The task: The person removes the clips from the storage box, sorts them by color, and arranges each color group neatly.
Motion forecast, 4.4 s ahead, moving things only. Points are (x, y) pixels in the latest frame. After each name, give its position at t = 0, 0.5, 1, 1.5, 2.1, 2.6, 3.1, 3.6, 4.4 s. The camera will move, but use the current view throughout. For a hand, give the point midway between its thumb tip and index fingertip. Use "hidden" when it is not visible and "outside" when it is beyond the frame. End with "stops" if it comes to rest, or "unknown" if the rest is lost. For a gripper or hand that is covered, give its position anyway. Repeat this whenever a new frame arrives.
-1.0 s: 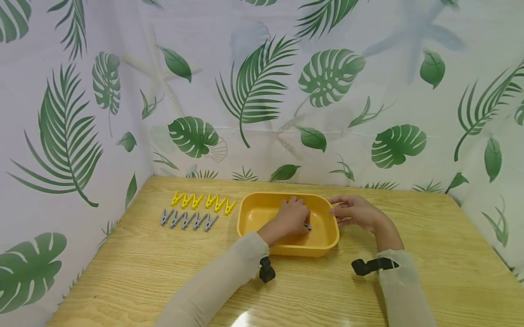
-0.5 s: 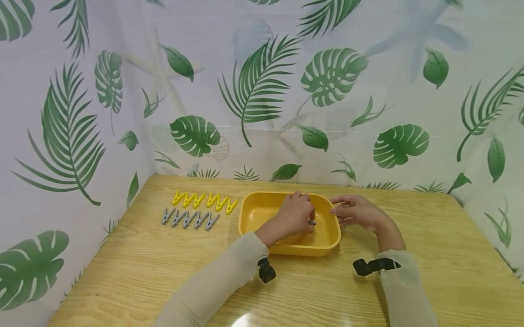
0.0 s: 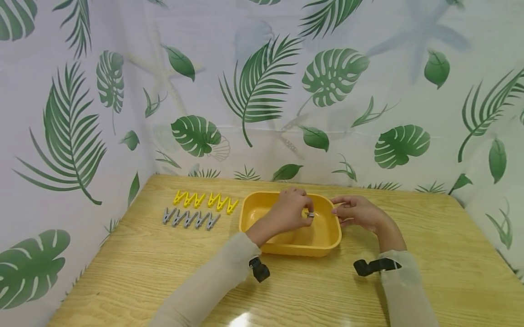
gray clothespin: (310, 214) (290, 192) (245, 182) (225, 196) (226, 213) (225, 215) (222, 218) (221, 220) (221, 223)
left hand: (315, 213) (297, 193) (255, 180) (236, 192) (237, 208) (237, 211) (233, 216) (230, 221) (232, 223)

